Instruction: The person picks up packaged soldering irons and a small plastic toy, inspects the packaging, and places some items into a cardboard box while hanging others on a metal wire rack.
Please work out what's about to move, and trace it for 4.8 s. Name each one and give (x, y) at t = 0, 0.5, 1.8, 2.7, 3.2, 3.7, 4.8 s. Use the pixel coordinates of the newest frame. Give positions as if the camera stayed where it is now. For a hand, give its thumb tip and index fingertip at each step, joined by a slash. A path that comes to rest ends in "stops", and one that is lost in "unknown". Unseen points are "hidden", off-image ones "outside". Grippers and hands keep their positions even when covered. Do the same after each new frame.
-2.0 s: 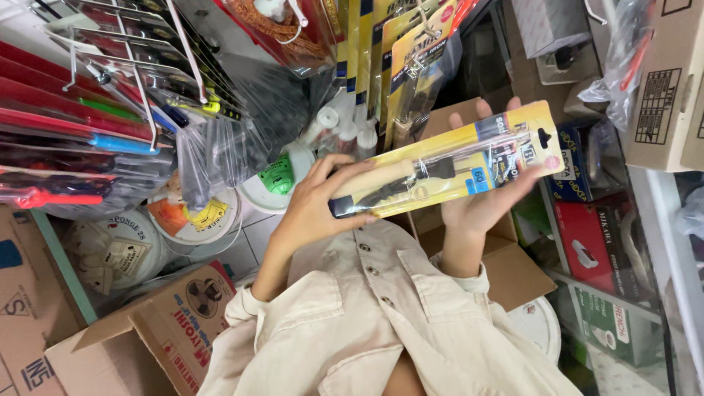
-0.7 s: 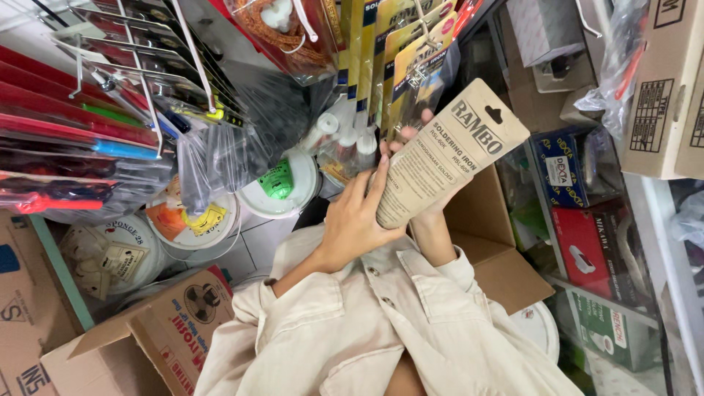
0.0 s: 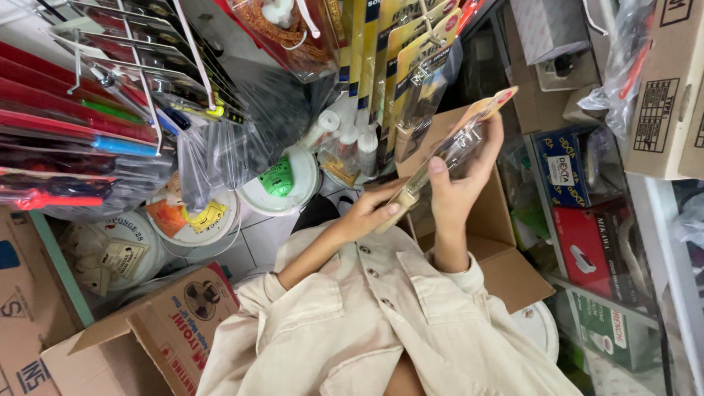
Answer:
yellow packaged soldering iron: (449, 156) (462, 136) (469, 117) (409, 104) (455, 142) (429, 133) (101, 259)
left hand: (395, 206)/(409, 184) (398, 90)/(395, 53) (399, 101)/(397, 84) (379, 88)/(367, 68) (421, 121)/(377, 54) (429, 113)/(372, 46) (132, 251)/(163, 243)
right hand: (430, 158)/(492, 112) (445, 135)/(510, 85) (469, 111)/(501, 54) (423, 126)/(441, 77) (474, 146)/(473, 86) (427, 135)/(453, 80) (148, 209)/(155, 204)

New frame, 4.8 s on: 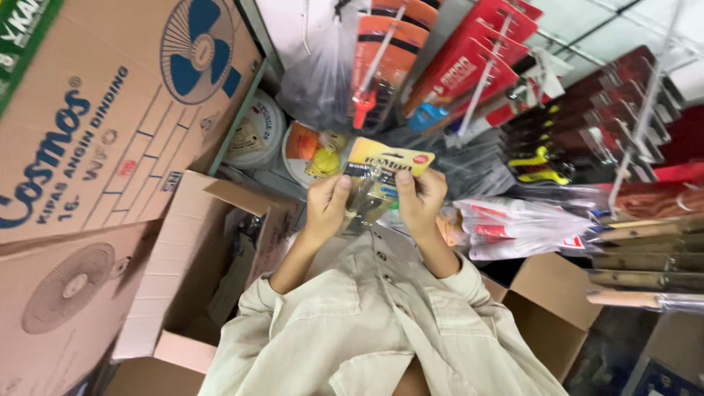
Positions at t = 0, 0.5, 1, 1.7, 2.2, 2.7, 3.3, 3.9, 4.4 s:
yellow packaged soldering iron: (376, 185) (361, 162) (381, 110) (348, 100) stops
yellow packaged soldering iron: hidden hidden hidden hidden hidden hidden (451, 308) (463, 308) (488, 305)
left hand: (347, 178)/(356, 187) (339, 152)/(351, 171) (360, 98)/(371, 109) (326, 162)/(318, 143) (466, 266)/(477, 265) (481, 321)/(490, 316) (426, 297)/(426, 288) (460, 280)/(460, 273) (494, 310)/(484, 306)
right hand: (402, 170)/(394, 165) (387, 139)/(379, 137) (404, 90)/(399, 87) (388, 156)/(420, 141) (499, 292)/(515, 294) (484, 318)/(491, 320) (439, 299)/(457, 313) (453, 297)/(452, 302) (473, 310)/(466, 303)

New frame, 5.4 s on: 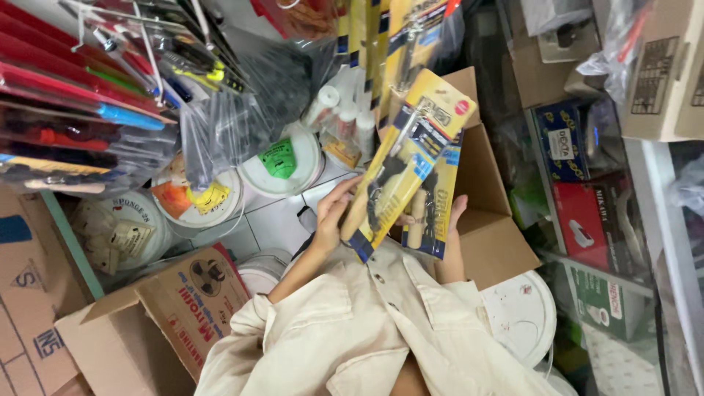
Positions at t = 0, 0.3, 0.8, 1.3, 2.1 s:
yellow packaged soldering iron: (405, 163) (406, 159) (380, 141) (341, 140) (305, 160)
yellow packaged soldering iron: (433, 196) (445, 168) (445, 172) (425, 200) (404, 173)
left hand: (348, 203)/(360, 178) (382, 221)/(375, 172) (387, 206)/(368, 155) (349, 211)/(333, 157) (304, 231)/(288, 180)
right hand: (467, 198)/(415, 178) (444, 196)/(425, 171) (461, 175)/(434, 169) (436, 186)/(433, 169) (415, 180)/(396, 153)

